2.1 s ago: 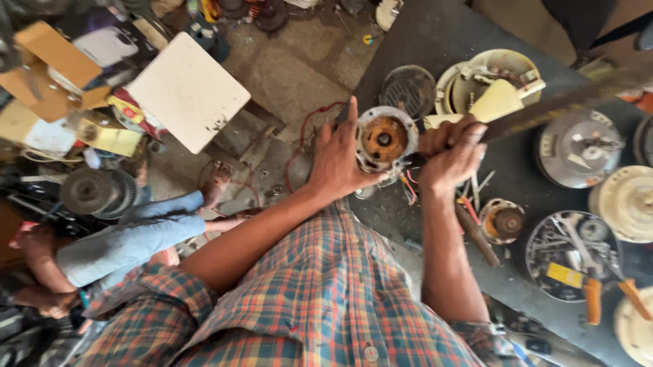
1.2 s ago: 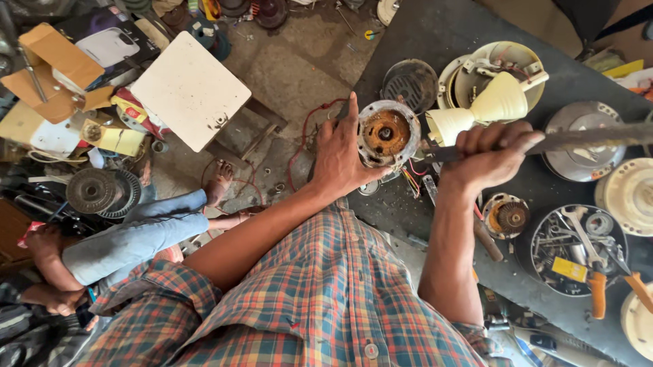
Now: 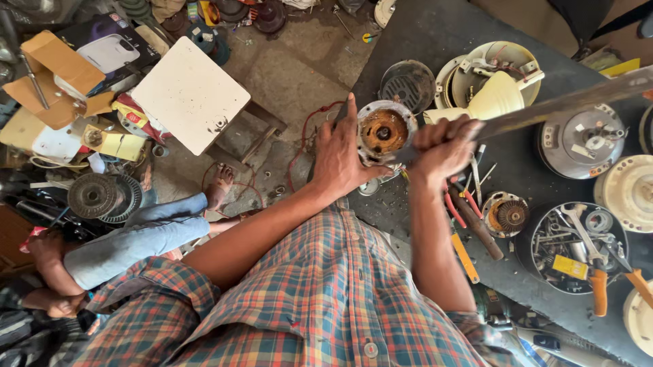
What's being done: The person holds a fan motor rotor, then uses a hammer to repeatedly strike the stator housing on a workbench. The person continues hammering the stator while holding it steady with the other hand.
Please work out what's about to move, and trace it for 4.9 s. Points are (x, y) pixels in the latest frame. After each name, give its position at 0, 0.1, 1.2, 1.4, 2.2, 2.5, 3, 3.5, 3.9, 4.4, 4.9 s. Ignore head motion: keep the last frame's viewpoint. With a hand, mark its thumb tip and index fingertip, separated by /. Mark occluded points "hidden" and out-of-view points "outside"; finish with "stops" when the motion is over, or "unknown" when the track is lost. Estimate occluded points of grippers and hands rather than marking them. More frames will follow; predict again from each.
long flat metal bar: (525, 118) (525, 117) (520, 106) (524, 110) (534, 128) (533, 125) (541, 131) (537, 130) (527, 122) (536, 133) (541, 133)
left hand: (389, 178)/(345, 98) (391, 180)/(346, 98) (392, 177)/(348, 97) (392, 178)/(349, 97) (393, 178)/(350, 98) (394, 178)/(351, 98) (395, 180)/(353, 98) (393, 189)/(357, 100) stops
right hand: (499, 128)/(461, 141) (494, 126)/(458, 140) (483, 119)/(453, 127) (470, 124)/(446, 130) (472, 135)/(448, 130) (492, 137)/(459, 145) (510, 138)/(472, 144) (497, 137)/(460, 148) (488, 141)/(453, 150) stops

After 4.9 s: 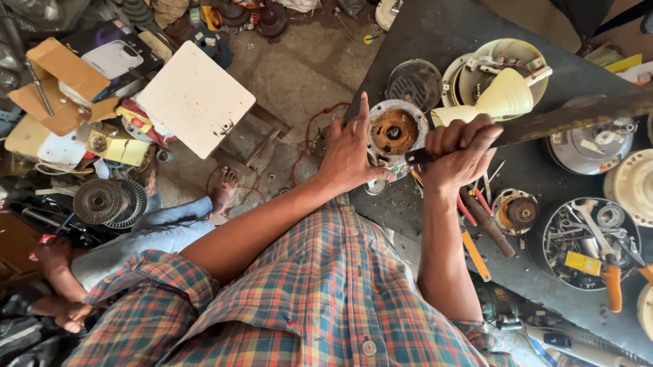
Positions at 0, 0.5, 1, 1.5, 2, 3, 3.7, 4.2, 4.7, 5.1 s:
long flat metal bar: (541, 124) (539, 123) (552, 165) (527, 115) (479, 102) (463, 23) (484, 16) (481, 23) (474, 30) (493, 23)
round motor stator housing with rusty center: (396, 131) (397, 133) (390, 133) (387, 125) (387, 125) (372, 115) (374, 112) (376, 113) (374, 116) (373, 110)
left hand: (392, 183)/(358, 97) (394, 183)/(362, 98) (388, 173)/(390, 124) (338, 171)/(330, 142) (368, 161)/(331, 93) (386, 164)/(332, 102) stops
right hand: (488, 134)/(455, 142) (492, 135)/(457, 145) (504, 178)/(480, 191) (489, 146)/(480, 166) (461, 144)/(458, 147) (473, 44)/(431, 74) (465, 40)/(443, 70) (461, 49)/(439, 75) stops

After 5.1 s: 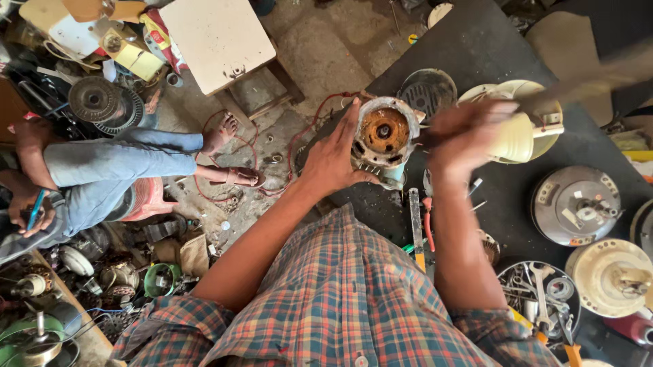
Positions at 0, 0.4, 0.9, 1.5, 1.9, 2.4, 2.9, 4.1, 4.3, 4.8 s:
long flat metal bar: (541, 99) (511, 88) (515, 83) (523, 82) (549, 93) (540, 94) (542, 94) (536, 104) (557, 111) (555, 111)
right hand: (498, 112)/(463, 126) (480, 109)/(449, 125) (476, 115)/(449, 123) (494, 104)/(465, 126) (523, 104)/(481, 126) (502, 110)/(468, 129) (498, 111)/(464, 130) (507, 119)/(475, 138) (533, 116)/(493, 133) (512, 121)/(479, 140)

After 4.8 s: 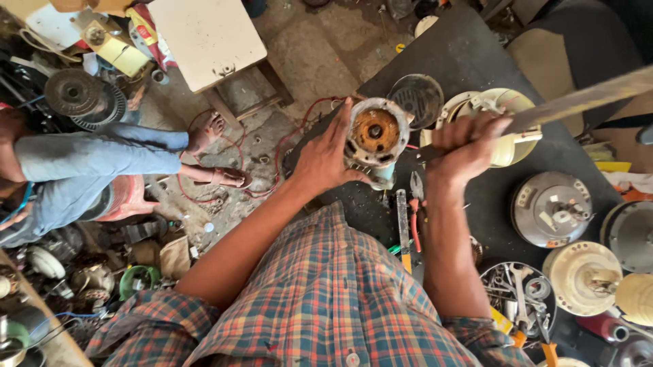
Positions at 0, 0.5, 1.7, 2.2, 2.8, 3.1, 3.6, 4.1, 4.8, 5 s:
long flat metal bar: (541, 114) (529, 103) (522, 92) (509, 95) (516, 77) (512, 81) (518, 81) (518, 80) (482, 77) (487, 74)
left hand: (367, 183)/(343, 98) (367, 184)/(343, 99) (373, 180)/(343, 95) (377, 168)/(346, 99) (375, 169)/(340, 111) stops
right hand: (501, 123)/(468, 141) (487, 120)/(456, 133) (482, 116)/(449, 127) (489, 109)/(489, 88) (500, 95)/(458, 114) (492, 99)/(454, 114) (493, 96)/(458, 112) (492, 95)/(455, 113) (475, 91)/(444, 116) (479, 88)/(447, 110)

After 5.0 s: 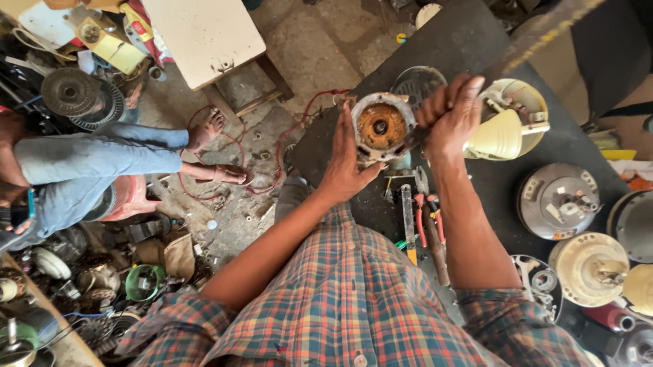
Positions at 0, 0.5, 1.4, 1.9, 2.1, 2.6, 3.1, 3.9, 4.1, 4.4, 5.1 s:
long flat metal bar: (500, 66) (501, 65) (500, 71) (484, 79) (479, 77) (476, 71) (529, 73) (543, 83) (506, 72) (517, 72) (504, 80)
left hand: (384, 165)/(345, 108) (384, 166)/(348, 108) (384, 166)/(348, 108) (384, 165)/(349, 107) (386, 166)/(349, 109) (394, 173)/(348, 107) (393, 175)/(346, 115) (386, 177)/(379, 83) (390, 176)/(376, 86) (390, 173)/(375, 85) (391, 173)/(372, 82)
right hand: (492, 81)/(458, 104) (494, 79)/(461, 103) (488, 88)/(455, 111) (467, 99)/(439, 117) (464, 95)/(435, 117) (458, 89)/(429, 112) (498, 96)/(458, 112) (512, 96)/(469, 119) (499, 89)/(461, 116) (492, 90)/(458, 114) (483, 95)/(451, 118)

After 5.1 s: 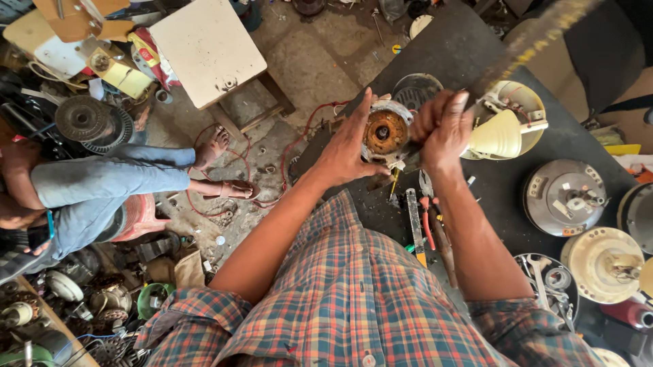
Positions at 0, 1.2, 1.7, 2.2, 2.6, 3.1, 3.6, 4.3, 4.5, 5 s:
long flat metal bar: (490, 77) (487, 78) (492, 77) (507, 73) (488, 77) (496, 78) (506, 86) (483, 76) (501, 74) (515, 79)
right hand: (471, 93)/(443, 118) (470, 91)/(443, 116) (468, 98)/(439, 116) (469, 97)/(437, 115) (471, 93)/(439, 115) (472, 99)/(442, 122) (483, 103)/(451, 125) (466, 93)/(435, 117) (472, 96)/(442, 118) (486, 94)/(449, 117)

